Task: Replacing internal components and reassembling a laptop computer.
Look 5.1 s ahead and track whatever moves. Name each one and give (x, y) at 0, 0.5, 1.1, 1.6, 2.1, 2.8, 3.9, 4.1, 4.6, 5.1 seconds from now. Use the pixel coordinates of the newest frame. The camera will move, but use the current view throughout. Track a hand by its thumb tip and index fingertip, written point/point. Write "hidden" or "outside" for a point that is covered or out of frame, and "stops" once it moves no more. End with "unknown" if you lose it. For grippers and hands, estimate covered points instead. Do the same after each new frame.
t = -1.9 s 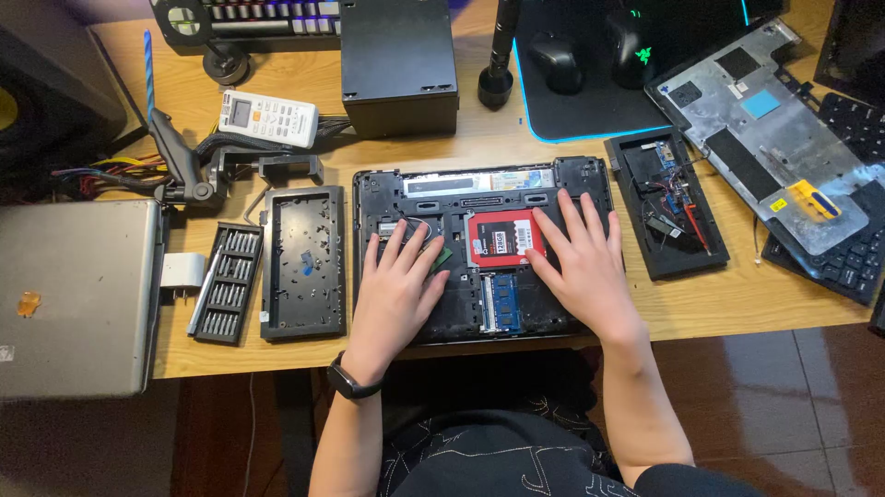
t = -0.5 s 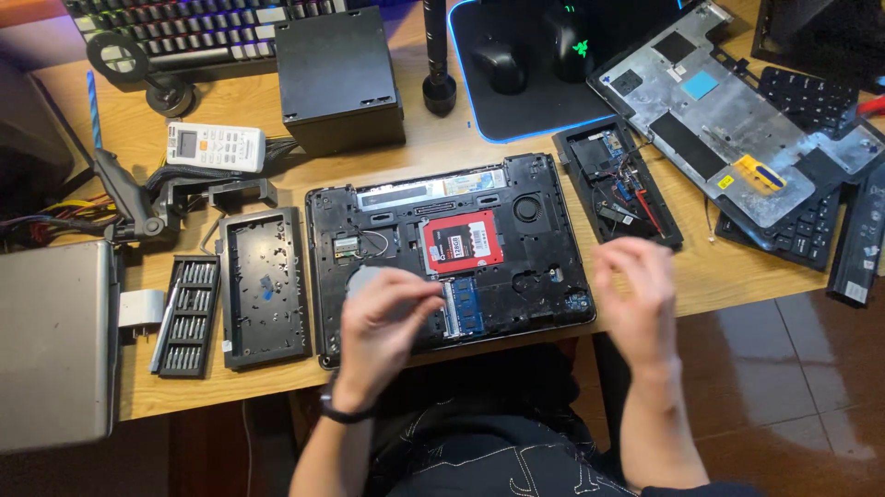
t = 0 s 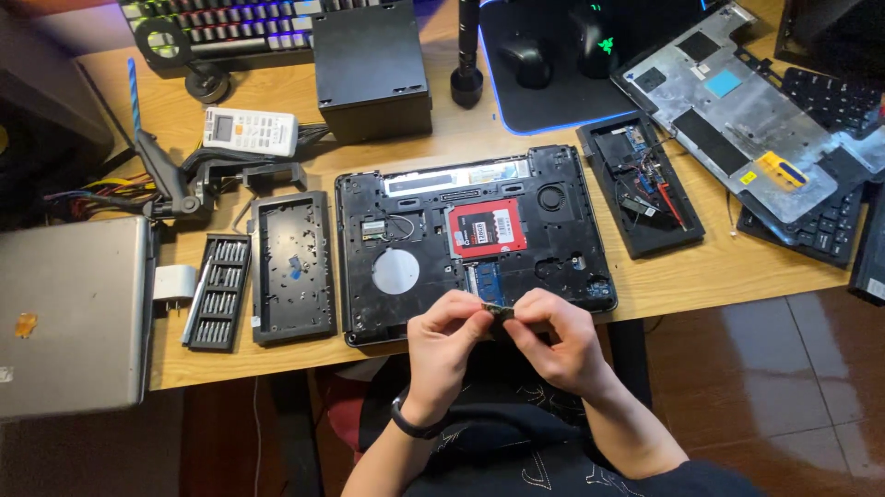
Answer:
green RAM module: (499, 313) (488, 314) (499, 323) (458, 267) (453, 279) (456, 286) (451, 299) (447, 296) (472, 308) (477, 303)
black mouse with green logo: (596, 39) (596, 39) (596, 39) (596, 39) (582, 30) (589, 36) (581, 36) (572, 42) stops
left hand: (488, 317)/(488, 312) (477, 315)/(476, 308) (494, 329)/(484, 290) (459, 287)/(441, 239) (459, 293)/(458, 253) (452, 285)/(450, 277) (466, 304)/(468, 300) (462, 299)/(465, 296) (463, 299)/(473, 308) (466, 302)/(476, 297)
right hand: (510, 328)/(518, 323) (498, 324)/(505, 317) (508, 337)/(508, 323) (570, 71)/(576, 55) (585, 44)/(589, 23) (600, 67)/(604, 53) (571, 63)/(581, 22) (568, 66)/(575, 27) (565, 63)/(572, 22) (563, 62)/(572, 20)

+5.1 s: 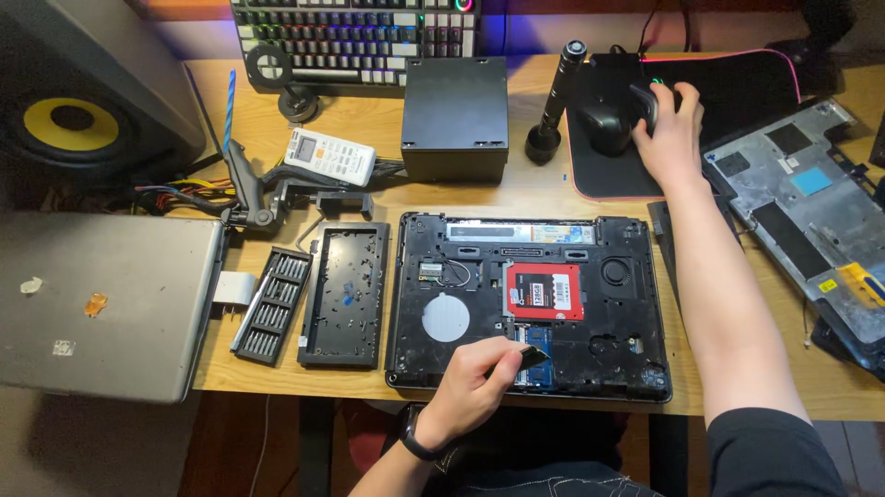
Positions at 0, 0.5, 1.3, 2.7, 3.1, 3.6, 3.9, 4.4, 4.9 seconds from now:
green RAM module: (530, 358) (524, 355) (561, 351) (539, 340) (538, 339) (541, 336) (542, 340) stops
thin red-handled tool: hidden hidden hidden (575, 361) (560, 360) (549, 365) (551, 364) (559, 359) (562, 359)
left hand: (520, 356)/(528, 351) (509, 347)/(528, 349) (571, 371)/(568, 363) (527, 344)/(536, 323) (521, 341)/(535, 321) (520, 341)/(532, 320) (521, 345)/(536, 325) (528, 349)/(534, 330) (529, 350)/(535, 330)
right hand: (641, 125)/(657, 88) (645, 126)/(661, 84) (597, 351)/(589, 329) (550, 360)/(556, 343) (550, 365)/(552, 347) (541, 374)/(541, 354) (544, 372)/(546, 355) (556, 365)/(558, 352) (561, 364)/(562, 354)

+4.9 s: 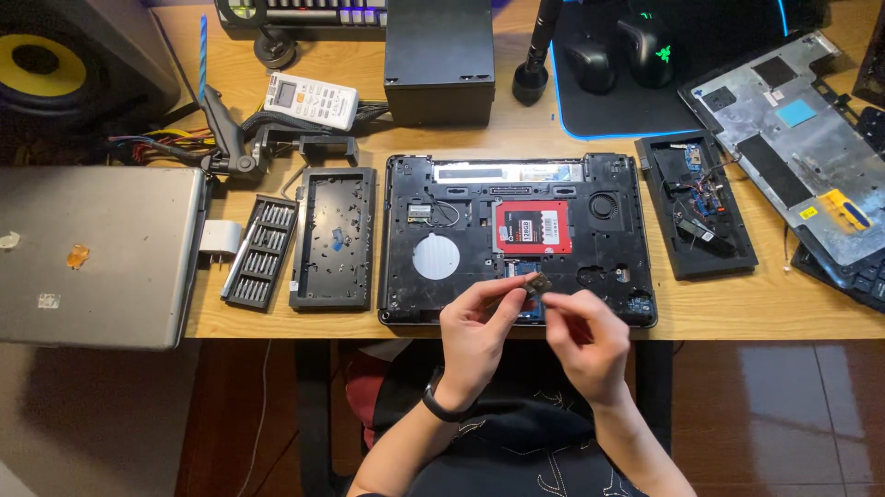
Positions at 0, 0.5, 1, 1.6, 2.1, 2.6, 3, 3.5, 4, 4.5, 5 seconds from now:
green RAM module: (532, 289) (534, 291) (533, 292) (523, 296) (519, 288) (559, 303) (519, 307) stops
thin red-handled tool: (550, 304) (555, 306) (552, 306) (611, 271) (560, 295) (582, 285) (556, 313) (559, 318) (561, 321) (559, 322) (554, 312)
left hand: (518, 295)/(523, 276) (518, 295)/(524, 281) (519, 294)/(524, 281) (530, 303)/(527, 274) (513, 290)/(492, 251) (536, 315)/(532, 294) (535, 315)/(543, 304) (541, 322)/(545, 313) (542, 323)/(545, 315) (545, 325)/(548, 311) (536, 322)/(538, 309)
right hand: (549, 308)/(550, 298) (554, 310)/(552, 297) (550, 310)/(549, 298) (607, 280)/(595, 274) (555, 312)/(569, 275) (563, 301)/(579, 275) (571, 313)/(560, 303) (560, 321)/(555, 307) (562, 322)/(560, 314) (559, 325)/(557, 316) (556, 313)/(553, 303)

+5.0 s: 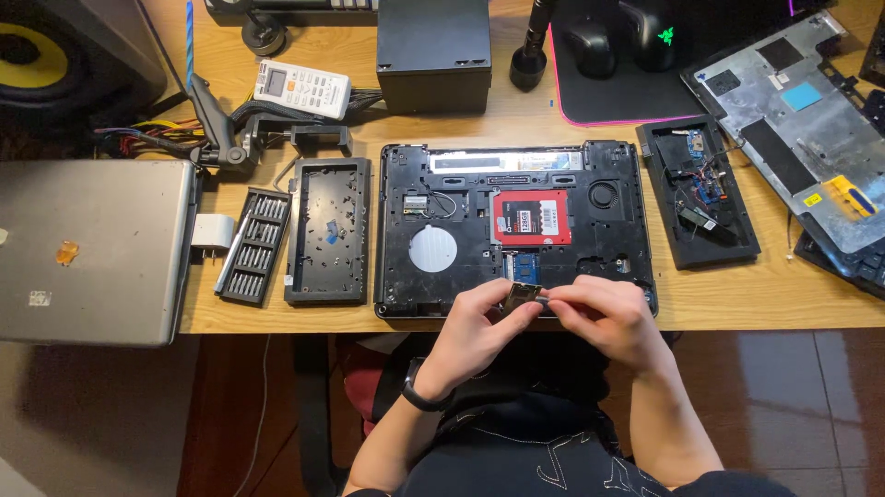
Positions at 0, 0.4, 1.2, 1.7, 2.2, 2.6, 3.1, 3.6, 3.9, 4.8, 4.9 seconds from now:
green RAM module: (520, 295) (499, 287) (468, 262) (468, 266) (470, 267) (473, 266) (463, 259) (491, 279) (527, 299) (485, 255) (496, 260)
thin red-handled tool: (553, 301) (646, 130) hidden hidden (618, 10) (620, 11) hidden hidden hidden (728, 206) (728, 206)
black mouse with green logo: (653, 33) (653, 33) (653, 33) (629, 16) (626, 16) (626, 17) (622, 34) stops
left hand: (535, 311)/(537, 297) (514, 298)/(521, 285) (483, 263)/(483, 252) (483, 267)/(483, 254) (484, 269)/(484, 256) (485, 269)/(486, 256) (475, 263)/(480, 259) (511, 280)/(502, 282) (528, 291)/(524, 309) (466, 254)/(459, 239) (479, 258)/(475, 246)
right hand: (555, 302)/(552, 292) (656, 133)/(648, 144) (594, 12)/outside (615, 22)/outside (619, 22)/(621, 5) (620, 22)/(622, 5) (644, 3)/outside (593, 197)/(574, 180) (537, 302)/(534, 286) (583, 259)/(575, 238) (522, 285)/(517, 249)

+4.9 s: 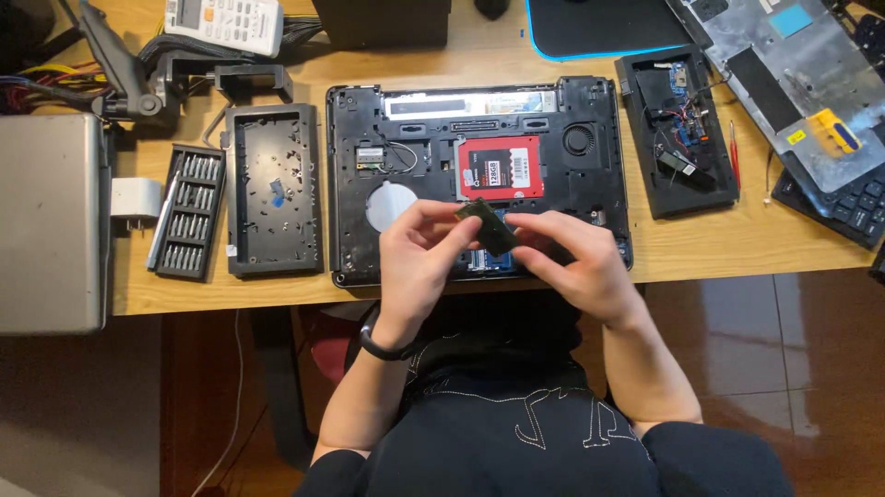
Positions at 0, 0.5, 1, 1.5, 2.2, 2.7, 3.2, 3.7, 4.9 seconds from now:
green RAM module: (488, 226) (495, 249) (491, 236) stops
left hand: (469, 225)/(463, 211) (473, 228)/(484, 213) (431, 207)/(435, 187) (434, 208)/(436, 193) (437, 213)/(439, 198) (475, 249)/(481, 229) (479, 285)/(495, 247) (482, 272)/(488, 220) (464, 281)/(465, 194)
right hand: (517, 254)/(512, 215) (507, 286)/(497, 222) (502, 267)/(495, 220) (497, 268)/(487, 223) (499, 269)/(487, 225) (491, 272)/(490, 221) (492, 275)/(486, 202) (501, 264)/(493, 205) (505, 271)/(502, 228)

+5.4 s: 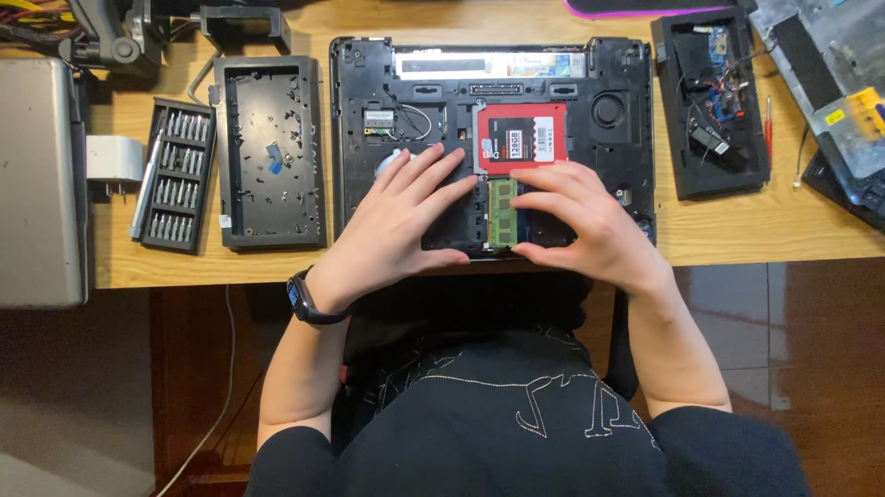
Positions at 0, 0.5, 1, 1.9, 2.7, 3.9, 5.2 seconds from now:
left hand: (465, 262)/(472, 175) (463, 260)/(471, 184) (462, 260)/(470, 186) (486, 275)/(521, 221) (489, 272)/(515, 225) (502, 257)/(509, 224) (472, 265)/(516, 224)
right hand: (523, 249)/(519, 202) (525, 249)/(520, 202) (523, 249)/(520, 204) (522, 249)/(522, 177) (519, 254)/(516, 182) (521, 249)/(526, 166) (619, 172)/(611, 168)

